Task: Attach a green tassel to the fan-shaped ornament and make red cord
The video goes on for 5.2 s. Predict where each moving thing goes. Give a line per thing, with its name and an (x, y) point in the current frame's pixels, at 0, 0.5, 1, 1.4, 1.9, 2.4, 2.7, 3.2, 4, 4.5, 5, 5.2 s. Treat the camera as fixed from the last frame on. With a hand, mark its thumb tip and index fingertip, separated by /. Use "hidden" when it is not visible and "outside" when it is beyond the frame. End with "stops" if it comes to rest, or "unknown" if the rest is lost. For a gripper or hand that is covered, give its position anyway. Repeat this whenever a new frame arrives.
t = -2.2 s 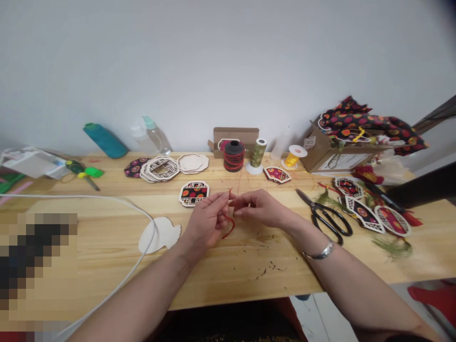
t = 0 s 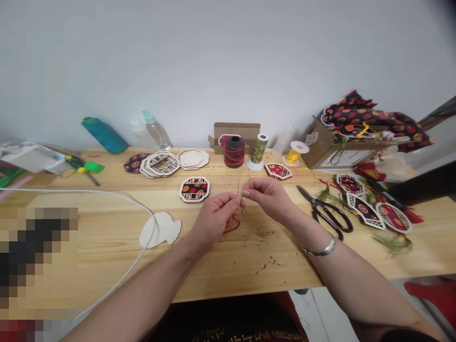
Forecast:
red cord bundle: (236, 218) (246, 190) (248, 198) (239, 195) (233, 203) (232, 204) (233, 201) (228, 236) stops
black scissors: (321, 207) (321, 207) (321, 207) (321, 207) (321, 207) (321, 207) (321, 207) (321, 207) (321, 207) (318, 207) (321, 206) (291, 215)
left hand: (243, 197)/(245, 207) (237, 198)/(241, 196) (243, 194)/(253, 211) (240, 199)/(238, 206) (236, 199)/(237, 201) stops
right hand: (241, 192)/(244, 198) (264, 168)/(265, 176) (248, 189)/(250, 197) (234, 224)/(235, 229) (226, 250)/(231, 252) (222, 264)/(227, 266) (221, 272)/(229, 264) (244, 187)/(236, 183) (280, 179)/(272, 171) (325, 218)/(324, 212) (330, 221)/(325, 207) (292, 233)/(291, 217)

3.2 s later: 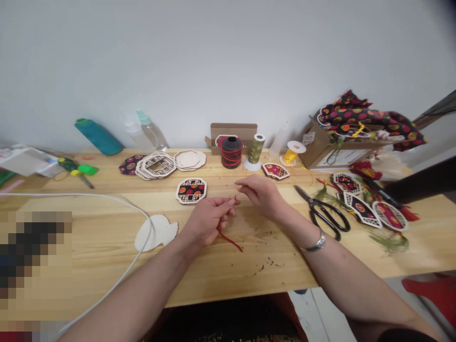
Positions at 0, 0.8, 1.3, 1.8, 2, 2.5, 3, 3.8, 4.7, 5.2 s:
black scissors: (318, 207) (318, 207) (314, 207) (318, 206) (287, 216) (263, 224) (261, 222) (303, 252) (303, 224) (303, 207)
thin red thread: (239, 177) (239, 182) (237, 181) (239, 182) (237, 182) (235, 183) (234, 182) (245, 191) stops
left hand: (240, 200)/(240, 204) (236, 199)/(237, 202) (234, 198)/(235, 201) (236, 200)/(237, 203) (235, 200)/(237, 203) (239, 203)/(243, 203) (239, 204)/(242, 207) (233, 196)/(234, 200) (212, 178)/(241, 200) (214, 180)/(243, 205)
right hand: (241, 188)/(233, 184) (276, 179)/(269, 172) (322, 217)/(321, 211) (327, 221)/(322, 206) (289, 234)/(288, 218) (262, 232)/(268, 237) (262, 229)/(263, 233) (317, 262)/(313, 260) (267, 198)/(263, 185) (238, 205)/(232, 194)

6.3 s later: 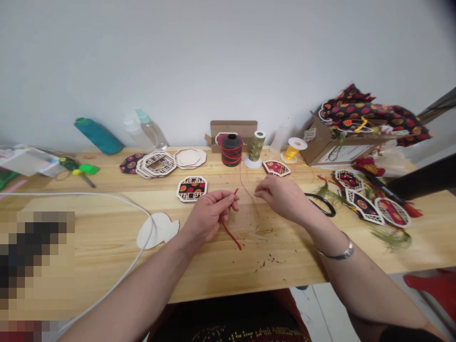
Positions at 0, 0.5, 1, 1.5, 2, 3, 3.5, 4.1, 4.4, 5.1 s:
red cord bundle: (227, 229) (225, 228) (222, 229) (221, 231) (210, 213) (227, 215) stops
thin red thread: (244, 187) (244, 187) (235, 136) outside (229, 86) (230, 228) (228, 227) (227, 227) (228, 227) (231, 224)
left hand: (239, 196)/(239, 200) (235, 192)/(236, 198) (234, 193)/(235, 200) (232, 191)/(233, 199) (211, 178)/(213, 182) (232, 191)/(230, 195) (233, 191)/(234, 199) (231, 190)/(231, 194) stops
right hand: (256, 193)/(255, 197) (263, 207)/(260, 210) (258, 137)/(266, 144) outside unknown

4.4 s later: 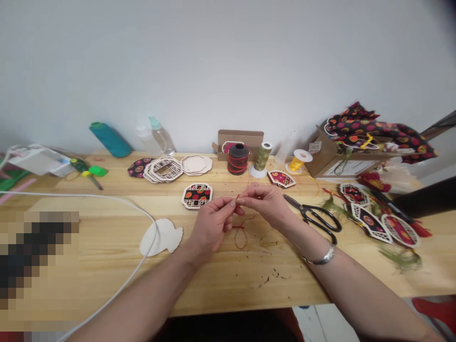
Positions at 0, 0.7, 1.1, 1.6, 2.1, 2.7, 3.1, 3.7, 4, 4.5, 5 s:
red cord bundle: (234, 225) (234, 223) (234, 223) (235, 224) (237, 225) (257, 187) (282, 183) (233, 220) (231, 219) (230, 236) (223, 252)
thin red thread: (241, 239) (241, 238) (241, 238) (241, 238) (243, 239) (249, 185) (249, 194) (249, 186) (244, 185) (243, 191) (247, 183)
left hand: (239, 202)/(242, 205) (238, 201)/(240, 204) (237, 200)/(240, 206) (240, 201)/(242, 211) (244, 203)/(246, 205) (240, 204)/(245, 210) (239, 203)/(238, 193) (243, 208)/(238, 216) (240, 202)/(240, 208) (241, 205)/(240, 211) (245, 210)/(247, 219)
right hand: (237, 200)/(240, 201) (237, 198)/(241, 198) (236, 198)/(234, 193) (238, 198)/(241, 202) (243, 195)/(246, 201) (278, 165)/(277, 173) (299, 156)/(298, 161) (236, 224)/(233, 230) (225, 262)/(230, 265) (228, 302)/(231, 302) (249, 206)/(233, 202)

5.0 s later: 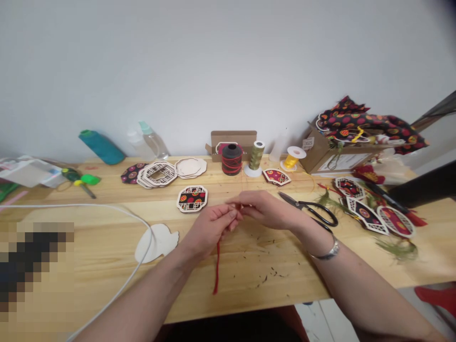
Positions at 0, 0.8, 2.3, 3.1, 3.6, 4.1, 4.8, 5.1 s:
red cord bundle: (218, 255) (218, 247) (221, 246) (220, 243) stops
black scissors: (308, 208) (308, 208) (308, 208) (308, 208) (301, 212) (292, 216) (266, 217) (266, 219)
thin red thread: (240, 183) (244, 185) (249, 185) (253, 184) (251, 199) stops
left hand: (240, 211)/(242, 220) (215, 186)/(240, 203) (237, 208)/(235, 210) (238, 204)/(237, 206) stops
right hand: (244, 206)/(227, 203) (238, 199)/(242, 210) (228, 203)/(233, 209) (236, 193)/(241, 203) (309, 215)/(307, 215) (295, 224)/(293, 219) (256, 220)/(267, 232) (255, 225)/(274, 232)

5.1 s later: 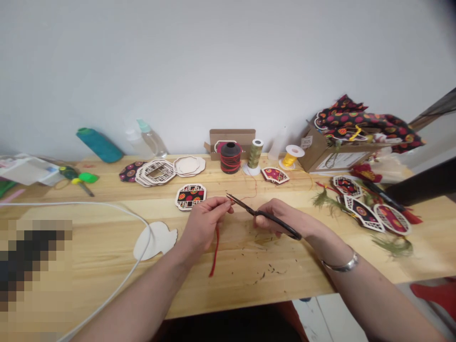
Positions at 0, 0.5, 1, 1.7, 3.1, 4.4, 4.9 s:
black scissors: (262, 216) (260, 216) (260, 214) (283, 225) (311, 211) stops
right hand: (253, 222)/(272, 229) (250, 224)/(272, 228) (250, 225)/(268, 227) (277, 232)/(292, 234) (237, 202)/(236, 208) (236, 200)/(238, 205) (235, 201)/(237, 200)

